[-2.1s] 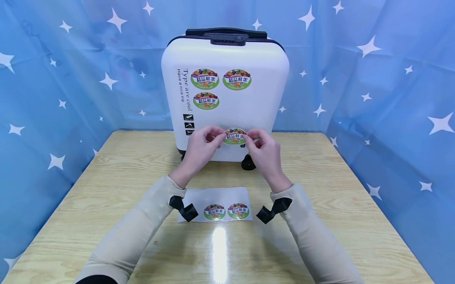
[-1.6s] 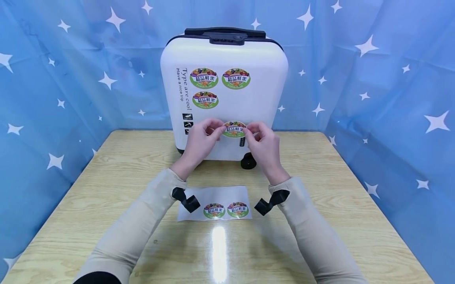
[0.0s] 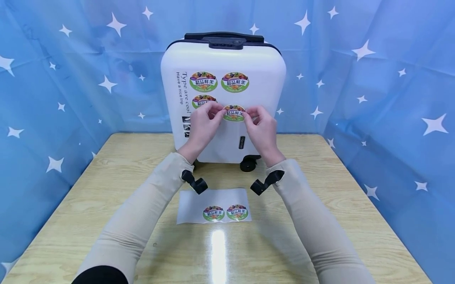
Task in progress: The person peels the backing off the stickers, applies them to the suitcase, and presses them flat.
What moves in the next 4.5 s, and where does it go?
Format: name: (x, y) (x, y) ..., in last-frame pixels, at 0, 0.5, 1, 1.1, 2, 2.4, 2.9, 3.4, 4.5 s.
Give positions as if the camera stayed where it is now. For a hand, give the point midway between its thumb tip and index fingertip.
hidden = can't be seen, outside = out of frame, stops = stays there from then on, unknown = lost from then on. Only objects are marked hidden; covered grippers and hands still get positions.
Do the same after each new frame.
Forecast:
left hand: (231, 109) (230, 103) (232, 101) (231, 101) (235, 101) (227, 105) (227, 113) (229, 111) (232, 114)
right hand: (250, 113) (250, 106) (250, 104) (250, 103) (251, 104) (254, 108) (251, 119) (249, 114) (244, 116)

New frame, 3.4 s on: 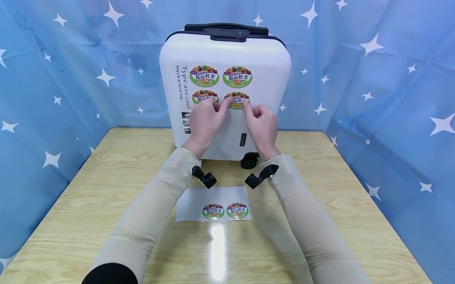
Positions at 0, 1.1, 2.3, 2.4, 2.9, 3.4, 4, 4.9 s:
left hand: (231, 107) (234, 111) (231, 105) (230, 108) (229, 122) (228, 131) (227, 148) (224, 163)
right hand: (252, 110) (246, 113) (249, 106) (248, 110) (248, 119) (243, 131) (244, 145) (239, 160)

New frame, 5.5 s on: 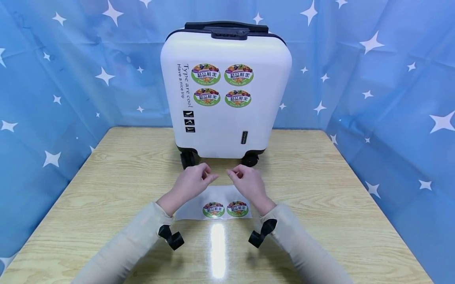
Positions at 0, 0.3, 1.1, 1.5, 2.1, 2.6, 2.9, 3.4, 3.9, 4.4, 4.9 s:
oval fruit sticker: (214, 210) (214, 210) (214, 210) (214, 210) (214, 210) (213, 208) (212, 207) (211, 203) (214, 193) (216, 189) (217, 189)
white sticker backing sheet: (214, 202) (214, 202) (214, 202) (214, 202) (214, 202) (213, 201) (212, 199) (212, 195) (217, 185) stops
left hand: (219, 177) (216, 185) (205, 211) (205, 210) (204, 208) (204, 209) (204, 207) (205, 199) (209, 190) (214, 188) (216, 186)
right hand: (234, 173) (232, 180) (226, 198) (225, 203) (224, 203) (223, 204) (222, 203) (221, 200) (219, 193) stops

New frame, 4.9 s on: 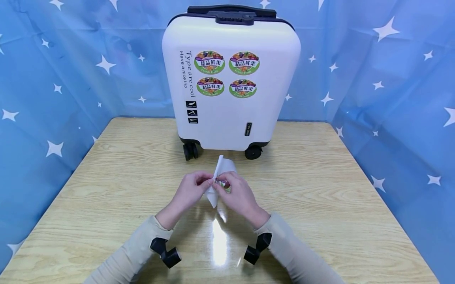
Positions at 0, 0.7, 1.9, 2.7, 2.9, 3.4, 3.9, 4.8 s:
oval fruit sticker: (220, 183) (221, 182) (226, 179) (230, 184) (231, 184) (233, 181) (231, 179) (221, 180)
white sticker backing sheet: (221, 177) (220, 173) (223, 173) (219, 176) (219, 177) (218, 188) (219, 194) (216, 195)
left hand: (219, 179) (222, 183) (213, 184) (207, 187) (205, 188) (202, 190) (210, 184) (221, 175)
right hand: (220, 183) (223, 183) (235, 185) (245, 183) (247, 183) (249, 182) (246, 182) (233, 184)

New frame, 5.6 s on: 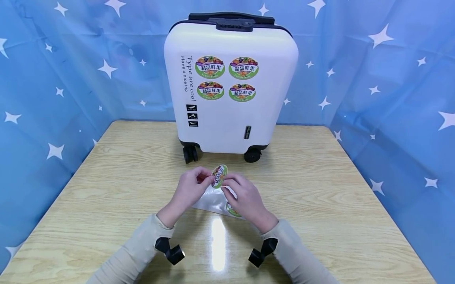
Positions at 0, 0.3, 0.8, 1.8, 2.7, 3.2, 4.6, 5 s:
oval fruit sticker: (219, 176) (219, 180) (218, 185) (219, 181) (218, 166) (216, 161) (214, 135) (214, 128)
left hand: (219, 178) (218, 180) (218, 186) (215, 179) (214, 165) (212, 158) (210, 134) (210, 126)
right hand: (228, 187) (232, 182) (232, 181) (233, 179) (234, 167) (232, 160) (230, 136) (230, 128)

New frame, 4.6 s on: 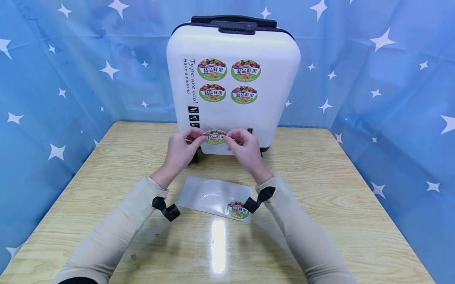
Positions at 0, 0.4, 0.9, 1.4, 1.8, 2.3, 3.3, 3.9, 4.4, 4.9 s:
oval fruit sticker: (215, 137) (216, 130) (216, 123) (215, 120) (215, 116) (215, 113) stops
left hand: (211, 136) (211, 128) (212, 122) (211, 117) (211, 115) (211, 112) (210, 111) (207, 113) (214, 113) (210, 114)
right hand: (231, 138) (231, 130) (231, 124) (230, 120) (229, 117) (228, 114) (227, 113) (229, 115) stops

